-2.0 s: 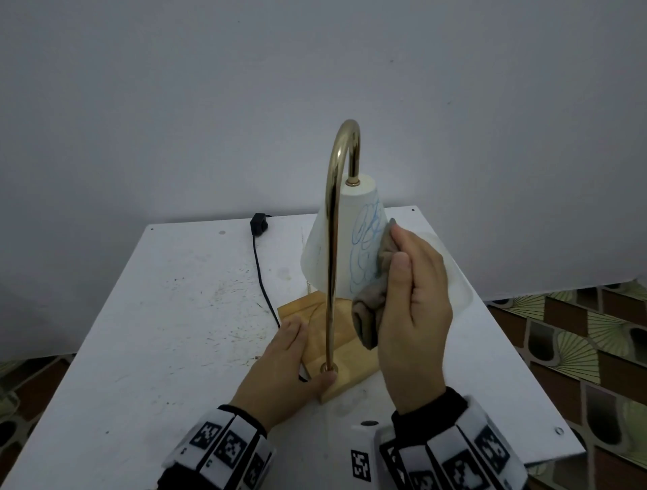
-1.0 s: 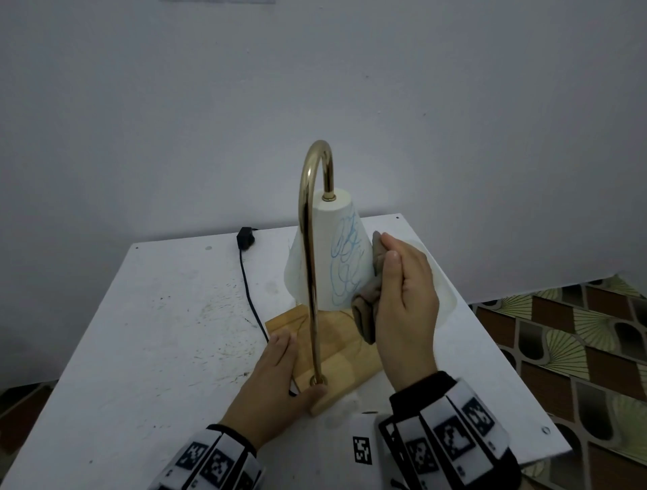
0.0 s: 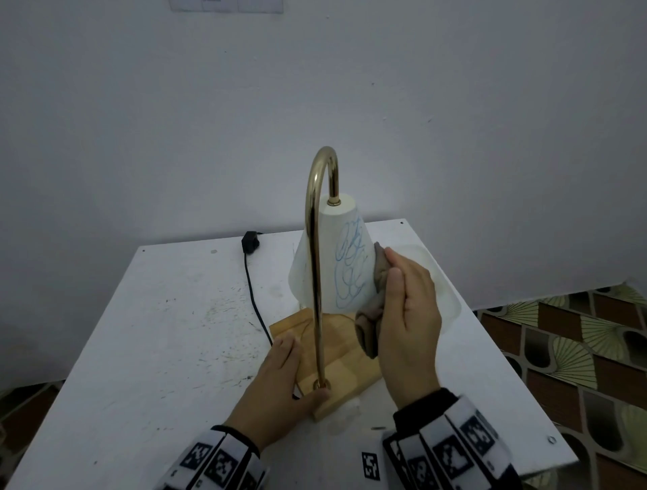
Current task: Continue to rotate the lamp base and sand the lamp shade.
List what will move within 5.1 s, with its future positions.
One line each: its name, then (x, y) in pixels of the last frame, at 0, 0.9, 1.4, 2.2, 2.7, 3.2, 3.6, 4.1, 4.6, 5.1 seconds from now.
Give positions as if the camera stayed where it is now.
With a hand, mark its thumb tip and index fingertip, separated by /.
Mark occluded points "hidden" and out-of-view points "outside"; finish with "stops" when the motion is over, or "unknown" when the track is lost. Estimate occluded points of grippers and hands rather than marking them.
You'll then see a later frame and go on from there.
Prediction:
crumpled grey-brown cloth: (375, 302) (358, 282) (359, 276) (369, 280) (369, 279) (368, 280) (357, 288) (349, 277) (357, 292) (359, 293)
right hand: (399, 271)/(386, 247) (371, 256)/(368, 222) (373, 242)/(365, 218) (383, 247)/(371, 226) (383, 248)/(371, 226) (385, 250)/(372, 228) (371, 264)/(361, 236) (364, 250)/(354, 225) (375, 264)/(365, 236) (376, 270)/(365, 242)

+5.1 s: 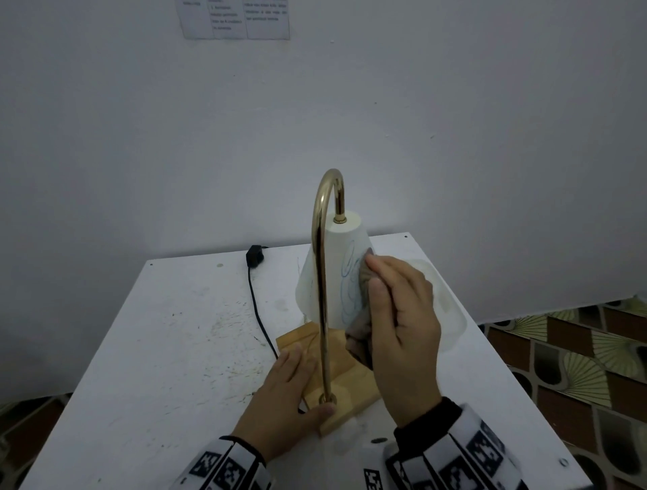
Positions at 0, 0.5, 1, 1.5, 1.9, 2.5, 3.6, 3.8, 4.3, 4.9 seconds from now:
crumpled grey-brown cloth: (364, 310) (356, 315) (360, 321) (362, 341) (364, 331) (350, 347) (366, 323) (376, 308) (369, 309) (373, 303)
right hand: (380, 287)/(370, 259) (370, 289)/(365, 261) (377, 294)/(366, 270) (378, 317)/(364, 291) (382, 301)/(367, 279) (360, 326)/(352, 300) (368, 300)/(362, 286) (388, 272)/(381, 265) (381, 278)/(373, 270) (386, 269)/(378, 259)

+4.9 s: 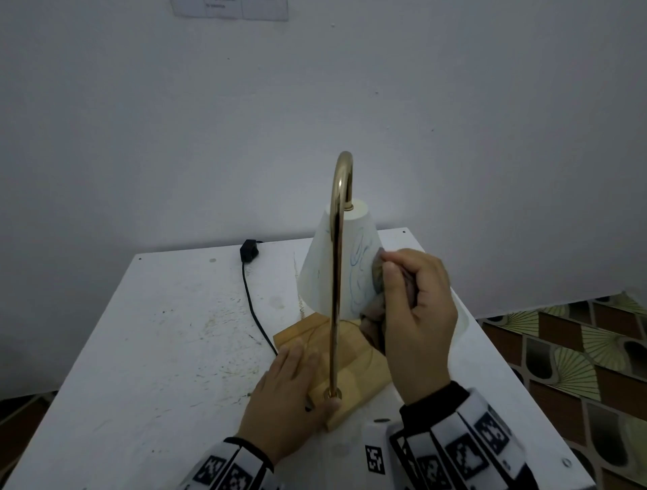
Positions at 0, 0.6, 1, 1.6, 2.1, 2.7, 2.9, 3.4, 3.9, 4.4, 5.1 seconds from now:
crumpled grey-brown cloth: (380, 303) (383, 301) (382, 318) (381, 318) (376, 331) (359, 341) (381, 336) (379, 312) (377, 282) (374, 275) (383, 278)
right hand: (394, 266)/(385, 256) (396, 265)/(391, 256) (394, 285)/(387, 275) (394, 283)/(387, 278) (385, 298)/(375, 289) (359, 318)/(349, 307) (388, 306)/(373, 297) (387, 277)/(378, 268) (383, 247)/(376, 237) (378, 240)/(371, 226) (387, 242)/(380, 230)

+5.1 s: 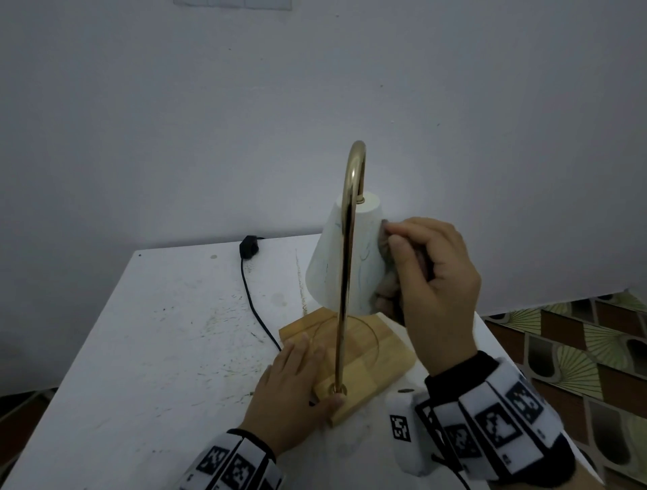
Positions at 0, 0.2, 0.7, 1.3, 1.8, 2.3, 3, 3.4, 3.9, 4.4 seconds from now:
crumpled grey-brown cloth: (391, 276) (379, 275) (378, 280) (397, 299) (396, 299) (380, 300) (383, 291) (379, 306) (378, 305) (387, 323)
right hand: (396, 238)/(389, 226) (379, 236)/(371, 225) (368, 250)/(361, 241) (387, 269)/(375, 254) (391, 264)/(380, 254) (368, 275)/(367, 264) (379, 297)/(384, 248) (379, 299)/(375, 263) (376, 292)/(363, 272) (388, 305)/(372, 279)

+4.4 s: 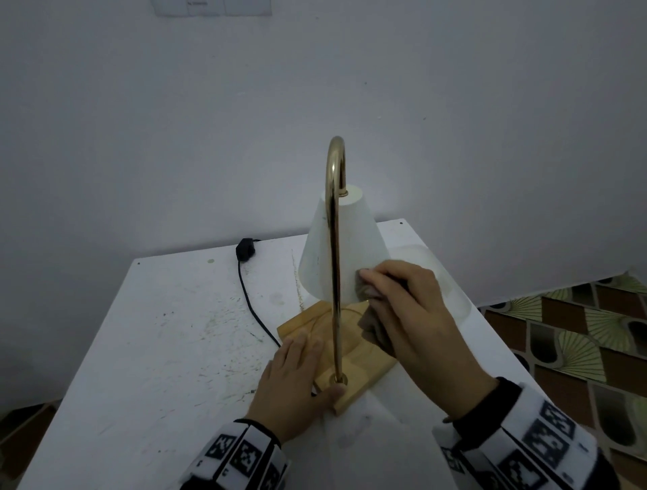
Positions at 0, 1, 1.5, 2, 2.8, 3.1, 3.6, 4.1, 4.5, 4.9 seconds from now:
desk lamp with white shade, brass arm and wooden base: (340, 280) (338, 279) (338, 278) (340, 282) (337, 298) (335, 298) (327, 286) (324, 295) (324, 311) (324, 311)
crumpled grey-brown cloth: (374, 313) (374, 304) (387, 258) (405, 259) (422, 295) (422, 295) (422, 295) (422, 295) (422, 295) (414, 305)
left hand: (349, 383)/(318, 340) (348, 392)/(321, 335) (345, 389)/(323, 334) (344, 388)/(323, 334) (329, 416)/(328, 344) (321, 427)/(313, 346) (318, 387)/(270, 334) (371, 438)/(293, 374) (337, 457)/(283, 355) (335, 431)/(292, 347)
right hand: (375, 296)/(360, 272) (375, 283)/(362, 266) (397, 222)/(382, 207) (408, 230)/(394, 228) (388, 304)/(385, 317) (365, 338)/(356, 329) (375, 338)/(362, 315) (383, 355)/(374, 346) (406, 440)/(397, 433) (416, 280)/(414, 265)

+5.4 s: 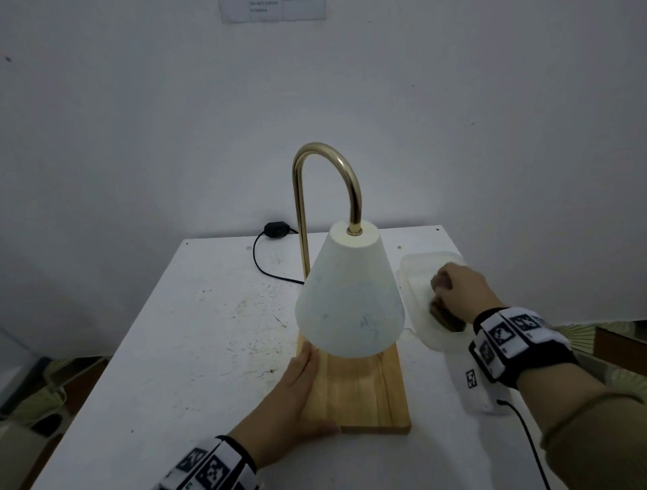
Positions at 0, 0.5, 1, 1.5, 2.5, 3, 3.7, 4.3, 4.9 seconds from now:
crumpled grey-brown cloth: (445, 308) (393, 309) (361, 311) (384, 322) (370, 336) (362, 318) (378, 349) (383, 351) (397, 338)
left hand: (345, 425)/(316, 338) (346, 428)/(318, 339) (352, 425)/(321, 332) (347, 424)/(318, 340) (346, 417)/(318, 337) (347, 418)/(319, 339) (340, 401)/(321, 338) stops
right hand: (442, 282)/(442, 279) (404, 303)/(417, 256) (349, 315)/(376, 261) (389, 319)/(403, 275) (360, 359)/(355, 318) (363, 327)/(354, 289) (373, 359)/(364, 328) (391, 346)/(372, 321) (413, 311)/(397, 293)

